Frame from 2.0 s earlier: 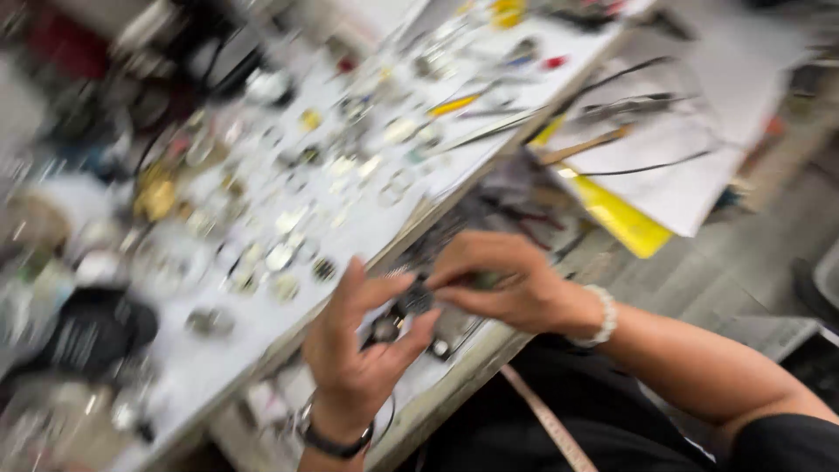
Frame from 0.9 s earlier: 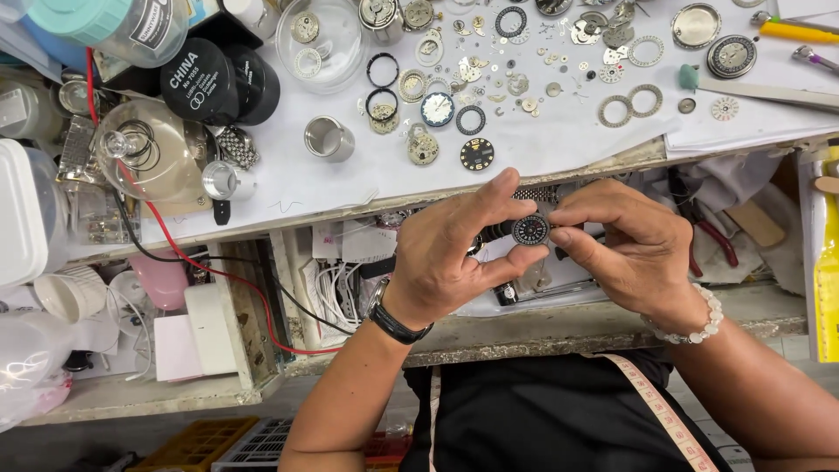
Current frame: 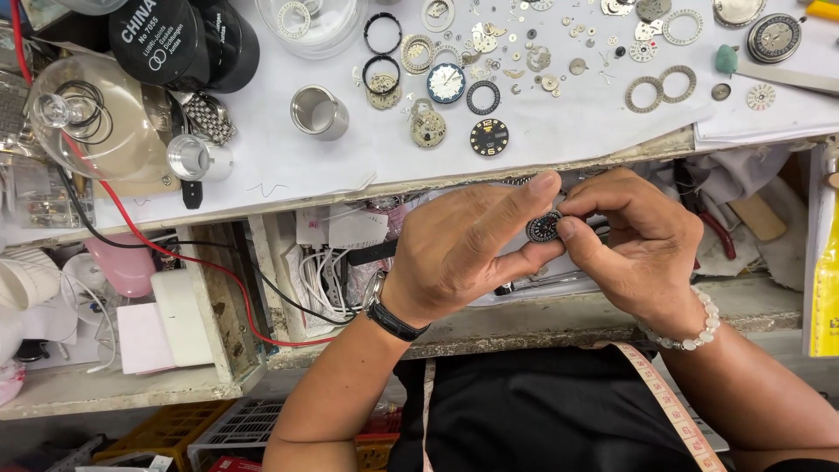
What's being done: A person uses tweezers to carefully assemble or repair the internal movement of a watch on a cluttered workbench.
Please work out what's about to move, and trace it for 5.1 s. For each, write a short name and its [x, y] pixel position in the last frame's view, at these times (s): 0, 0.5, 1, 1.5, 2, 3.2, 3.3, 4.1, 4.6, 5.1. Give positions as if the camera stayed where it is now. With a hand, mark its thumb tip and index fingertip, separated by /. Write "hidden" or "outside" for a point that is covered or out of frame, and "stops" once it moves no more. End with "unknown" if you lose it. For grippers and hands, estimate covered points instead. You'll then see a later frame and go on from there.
watch movement with black calendar rings: [544, 228] [544, 226] [545, 228] [543, 230] [544, 230] [543, 228] [543, 228] [548, 203] [540, 136] [545, 140]
left hand: [566, 238]/[542, 188] [563, 243]/[528, 180] [561, 247]/[528, 182] [560, 250]/[524, 182] [561, 249]/[525, 184] [558, 248]/[523, 181] [558, 247]/[523, 181] [571, 223]/[538, 149] [489, 153]/[547, 45] [470, 99]/[573, 50]
right hand: [563, 215]/[568, 211] [575, 225]/[572, 212] [574, 224]/[575, 220] [579, 227]/[575, 215] [577, 223]/[575, 221] [576, 226]/[574, 215] [574, 226]/[574, 217] [577, 204]/[580, 189] [570, 132]/[576, 127] [576, 137]/[579, 122]

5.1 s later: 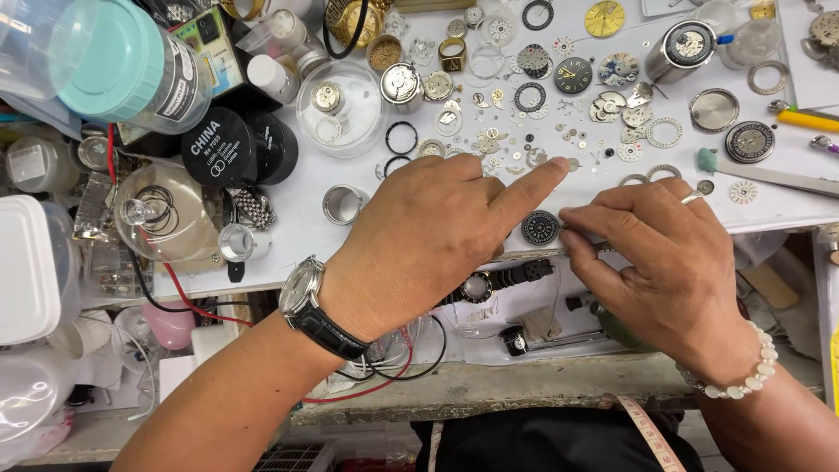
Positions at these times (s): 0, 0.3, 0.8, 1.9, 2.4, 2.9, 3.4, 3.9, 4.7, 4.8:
black watch dial with light markers: [496, 229] [501, 233] [467, 321] [533, 218] [499, 230] [538, 219] stops
left hand: [471, 195]/[556, 163] [508, 240]/[535, 183] [448, 340]/[461, 294] [539, 239]/[515, 152] [519, 250]/[471, 172] [547, 239]/[533, 147] [540, 239]/[532, 142] [541, 242]/[528, 142] [521, 237]/[510, 145] [522, 235]/[512, 145]

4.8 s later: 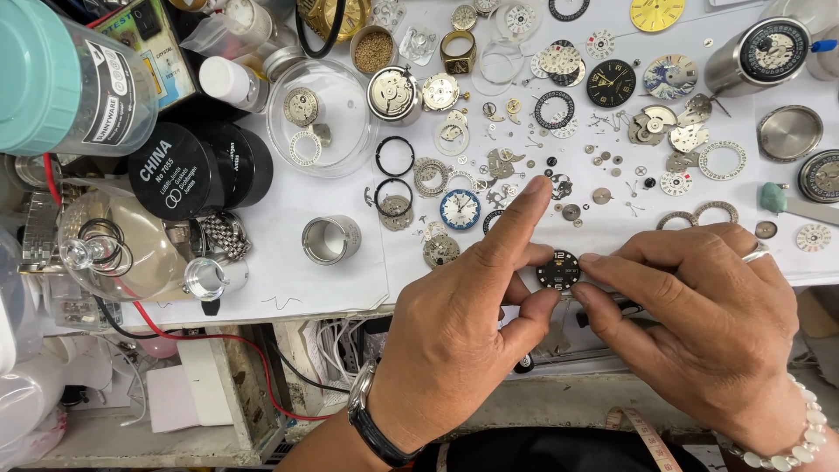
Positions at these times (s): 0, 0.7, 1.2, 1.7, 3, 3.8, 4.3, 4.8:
black watch dial with light markers: [558, 270] [557, 272] [557, 270] [561, 284] [543, 463] [553, 431] [552, 414] [550, 426]
left hand: [539, 285]/[536, 200] [550, 289]/[539, 204] [553, 284]/[542, 202] [570, 301]/[552, 232] outside/[498, 419] [558, 459]/[494, 366] [561, 437]/[497, 362] [560, 453]/[503, 359]
right hand: [583, 271]/[591, 262] [578, 269]/[589, 262] [580, 269]/[588, 259] [597, 289]/[607, 272] [572, 448]/[571, 434] [576, 436]/[579, 408] [578, 414]/[585, 402] [580, 433]/[581, 416]

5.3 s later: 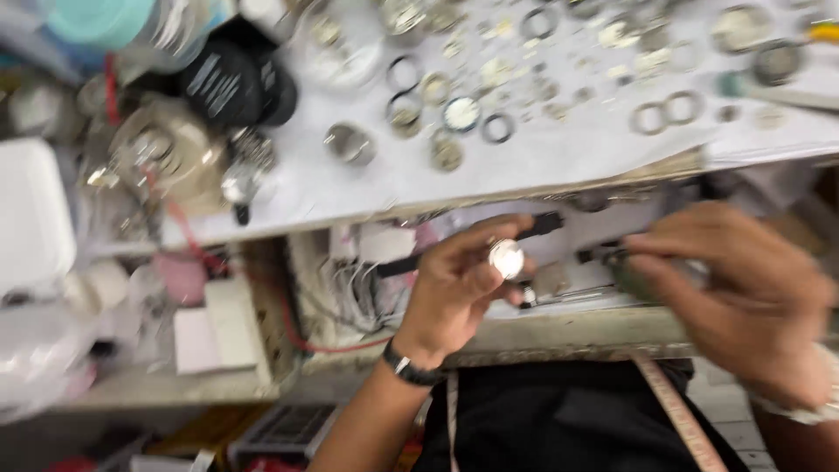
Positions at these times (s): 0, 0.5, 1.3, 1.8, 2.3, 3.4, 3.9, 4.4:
black watch dial with light markers: hidden hidden [551, 266] [554, 268] [563, 255] [543, 158] [549, 158] [550, 151]
steel tweezers: [793, 97] [793, 97] [793, 97] [793, 97] [793, 97] hidden hidden [658, 237]
left hand: [500, 273]/[519, 234] [489, 272]/[512, 235] [563, 274]/[527, 209] [566, 285]/[508, 209] [569, 264]/[531, 234] [551, 165]/[529, 142] [549, 161]/[535, 137] [474, 249]/[430, 239]
right hand: [630, 258]/[632, 243] [595, 276]/[594, 256] [573, 277]/[571, 257] [573, 270]/[582, 256] [583, 251]/[587, 240] unknown

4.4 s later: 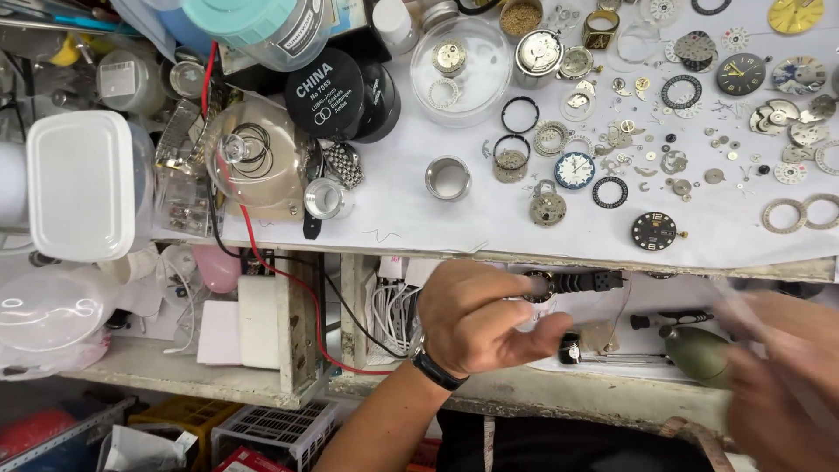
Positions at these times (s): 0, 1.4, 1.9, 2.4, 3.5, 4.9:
steel tweezers: [773, 351] [612, 291] [627, 292] [603, 309] [676, 318] [764, 292]
left hand: [570, 327]/[527, 309] [532, 292]/[496, 274] [529, 293]/[495, 275] [528, 292]/[491, 273] [534, 293]/[496, 275] [538, 278]/[507, 271]
right hand: [694, 331]/[704, 356] [598, 272]/[612, 272] [615, 267]/[627, 271] [588, 288]/[600, 285] [639, 298]/[670, 284] [716, 274]/[740, 269]

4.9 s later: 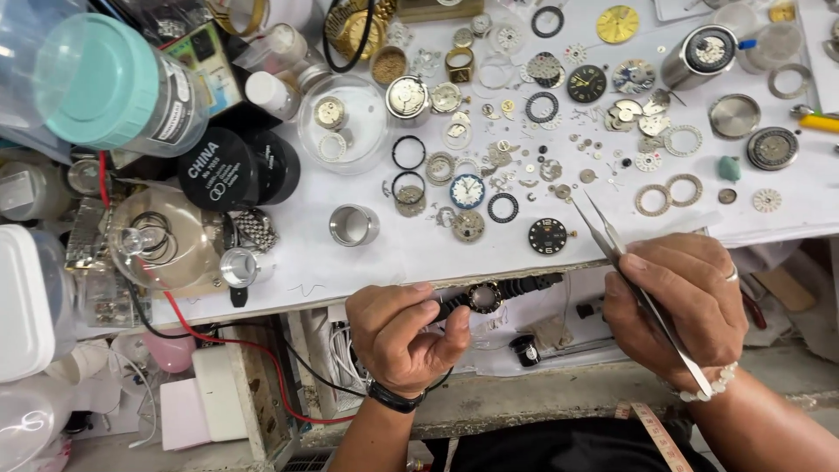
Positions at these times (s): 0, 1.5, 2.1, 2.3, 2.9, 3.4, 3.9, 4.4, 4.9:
black watch dial with light markers: [547, 236] [547, 236] [547, 236] [547, 236] [547, 236] [547, 247] [566, 359] [556, 348] [560, 345]
steel tweezers: [642, 292] [490, 331] [480, 316] [518, 345] [730, 293] [757, 327] [686, 407] [664, 358] [644, 344]
left hand: [461, 310]/[428, 310] [440, 334]/[410, 324] [439, 338]/[410, 327] [440, 336]/[412, 326] [563, 283]/[519, 232] [558, 256]/[541, 205] [580, 384]/[548, 336] [567, 366]/[536, 337] [571, 361]/[542, 335]
right hand: [617, 273]/[633, 267] [472, 313]/[464, 303] [466, 311]/[453, 297] [499, 332]/[496, 317] [699, 281]/[718, 264] [731, 319]/[690, 277] [592, 370]/[593, 359] [588, 355]/[593, 327] [600, 340]/[592, 312]

